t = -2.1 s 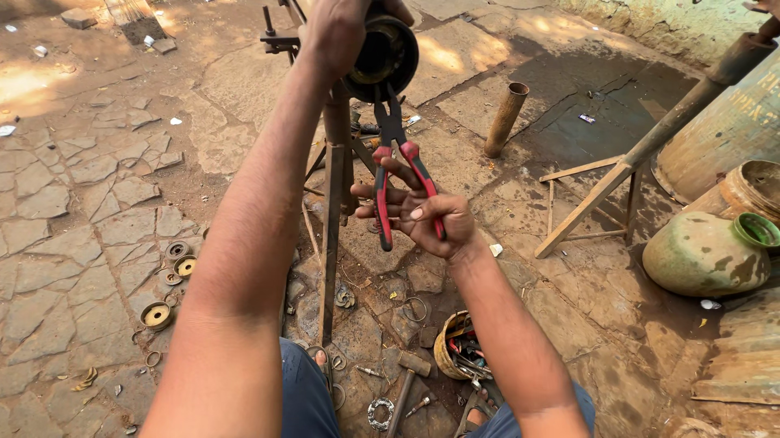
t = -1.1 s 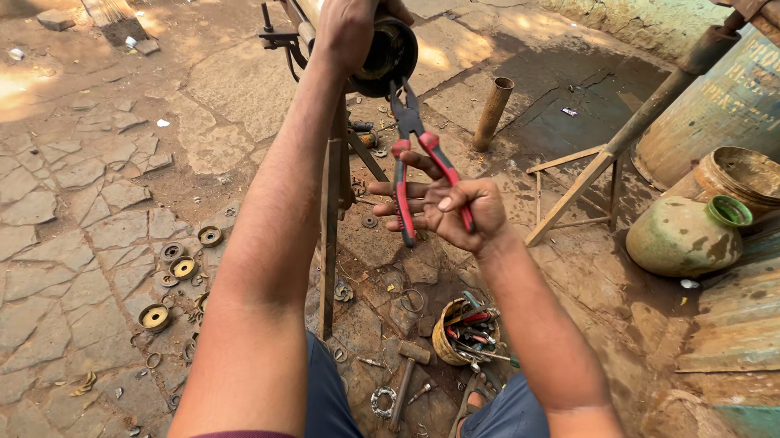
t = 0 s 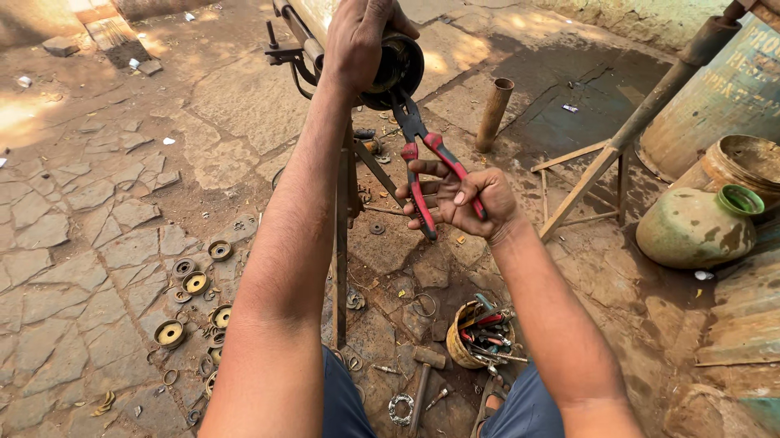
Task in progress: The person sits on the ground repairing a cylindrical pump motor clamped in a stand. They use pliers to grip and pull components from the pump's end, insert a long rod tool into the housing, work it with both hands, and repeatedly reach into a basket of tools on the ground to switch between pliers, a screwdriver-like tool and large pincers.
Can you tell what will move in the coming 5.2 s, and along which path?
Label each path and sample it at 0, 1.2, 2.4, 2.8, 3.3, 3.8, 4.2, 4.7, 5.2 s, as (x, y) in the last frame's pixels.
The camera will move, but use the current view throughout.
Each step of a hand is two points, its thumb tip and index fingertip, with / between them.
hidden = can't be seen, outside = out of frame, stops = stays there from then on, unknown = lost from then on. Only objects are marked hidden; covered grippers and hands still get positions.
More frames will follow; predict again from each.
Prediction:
red-handled pliers: (422, 147) (420, 140) (429, 133) (463, 132) (427, 141) (460, 112) (436, 132) (462, 114) (539, 255)
cylindrical pump motor: (360, 36) (367, 20) (365, 14) (371, 22) (369, 22) (370, 8) (368, 12) (369, 16) (373, 26)
left hand: outside/(402, 31) outside/(414, 10) outside/(415, 13) outside/(419, 11) outside/(410, 13) outside/(420, 10) outside/(417, 10) outside/(420, 9) outside/(411, 15)
right hand: (470, 195)/(411, 168) (470, 190)/(407, 148) (460, 181)/(419, 153) (493, 184)/(457, 154) (477, 188)/(424, 158) (500, 169)/(477, 117) (486, 174)/(420, 145) (489, 170)/(497, 131) (550, 314)/(529, 280)

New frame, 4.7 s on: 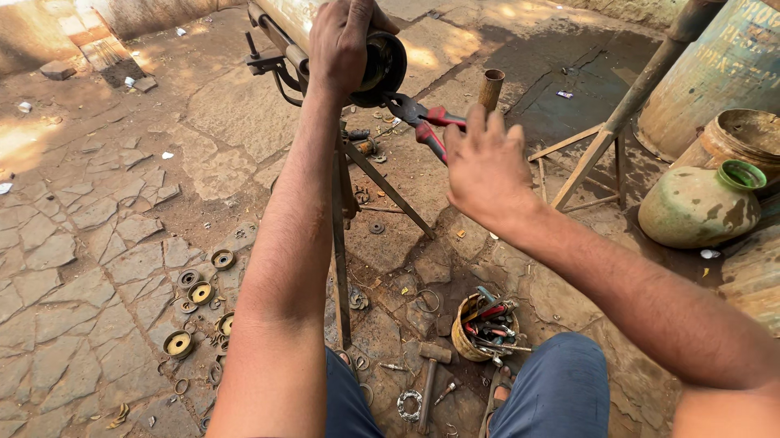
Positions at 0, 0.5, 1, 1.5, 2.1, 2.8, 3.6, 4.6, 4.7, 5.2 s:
red-handled pliers: (431, 124) (512, 254) (395, 160) (395, 134) (425, 213) (377, 150) (398, 170) (402, 149) (411, 165) (371, 158)
cylindrical pump motor: (338, 36) (342, 46) (343, 44) (342, 50) (340, 55) (333, 51) (340, 58) (335, 42) (339, 49) (333, 55)
left hand: outside/(386, 28) outside/(379, 34) outside/(367, 29) (318, 0)/(365, 40) (319, 4)/(361, 39) (315, 1)/(360, 43) (332, 11)/(367, 35) outside/(378, 37) outside/(379, 34) (321, 4)/(364, 43)
right hand: (459, 176)/(465, 139) (523, 310)/(504, 278) (445, 211)/(384, 175) (456, 153)/(396, 149) (464, 253)/(446, 218) (431, 181)/(372, 165) (448, 210)/(388, 179) (450, 192)/(427, 149) (452, 209)/(427, 168) (416, 196)/(373, 165)

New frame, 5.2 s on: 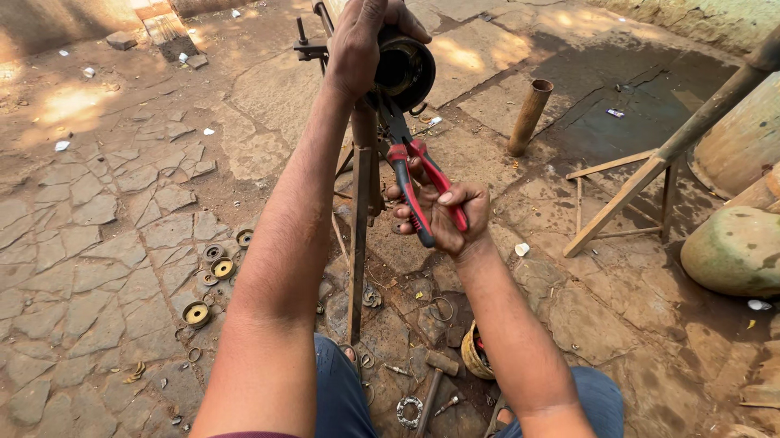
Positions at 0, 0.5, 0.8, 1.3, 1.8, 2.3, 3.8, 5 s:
red-handled pliers: (407, 155) (448, 151) (417, 154) (450, 156) (480, 272) (453, 333) (435, 183) (484, 110)
cylindrical pump motor: (380, 44) (385, 38) (382, 34) (380, 28) (380, 33) (366, 19) (391, 36) hidden
left hand: outside/(415, 33) outside/(429, 27) outside/(418, 31) outside/(425, 25) outside/(416, 23) (359, 54)/(320, 22) outside/(440, 14) unknown
right hand: (450, 199)/(409, 161) (476, 204)/(445, 157) (468, 200)/(413, 163) (482, 192)/(481, 163) (496, 324)/(468, 292) (461, 360)/(443, 342) (466, 242)/(421, 192) (550, 130)/(476, 124)

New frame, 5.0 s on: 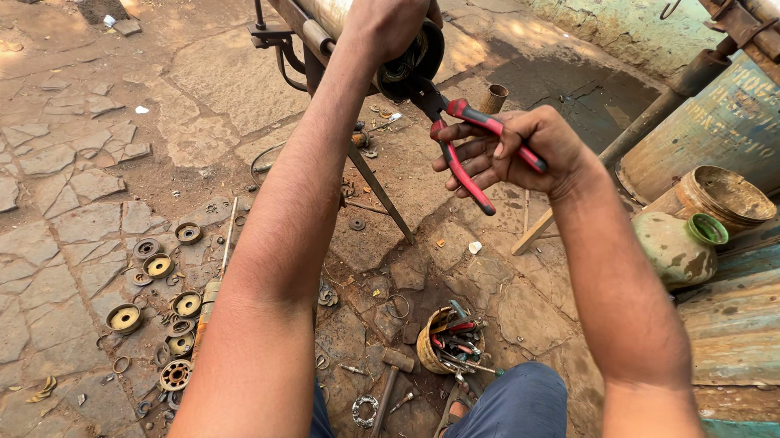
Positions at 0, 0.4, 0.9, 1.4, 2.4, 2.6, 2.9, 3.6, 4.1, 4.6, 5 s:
red-handled pliers: (450, 122) (458, 110) (467, 143) (443, 140) (432, 168) (434, 159) (429, 159) (428, 130) (468, 152) (415, 144) (458, 121)
cylindrical pump motor: hidden (371, 32) (365, 24) (362, 22) (353, 3) (354, 1) (354, 2) (354, 5) (354, 22) (353, 13) (350, 4)
right hand: (512, 147)/(442, 134) (495, 145)/(455, 131) (495, 191)/(498, 152) (488, 192)/(428, 141) (468, 224)/(414, 167) (458, 219)/(412, 163) (448, 222)/(411, 163) (453, 176)/(429, 151) (493, 207)/(444, 165) (443, 189)/(401, 150) (489, 179)/(472, 131)

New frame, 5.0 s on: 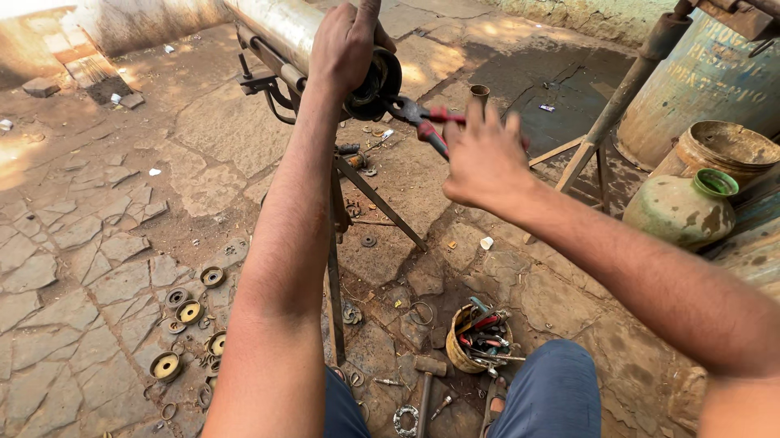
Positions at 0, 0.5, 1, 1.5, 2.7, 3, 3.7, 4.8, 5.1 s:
red-handled pliers: (433, 123) (405, 147) (428, 109) (413, 138) (460, 314) (426, 362) (405, 359) (406, 350) (406, 348)
cylindrical pump motor: (317, 41) (317, 40) (319, 39) (318, 39) (326, 66) (307, 72) (308, 89) (307, 57) (305, 55)
left hand: outside/(387, 48) outside/(381, 49) outside/(385, 50) outside/(384, 48) (331, 2)/(355, 48) (302, 15)/(326, 56) (339, 89)/(337, 78) (326, 104)/(334, 125) (327, 95)/(334, 115)
right hand: (471, 169)/(448, 130) (447, 182)/(402, 163) (447, 140)/(456, 115) (457, 173)/(403, 159) (468, 344)/(445, 323) (422, 373)/(403, 363) (409, 379)/(397, 376) (414, 369)/(403, 367) (415, 367)/(403, 364)

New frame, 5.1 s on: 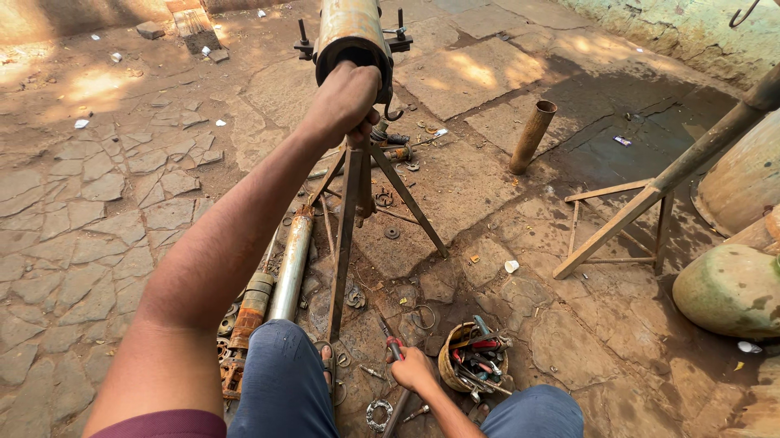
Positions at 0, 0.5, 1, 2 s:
left hand: (365, 79)/(369, 100) (358, 90)/(343, 81) (356, 95)/(338, 82) (340, 83)/(326, 83)

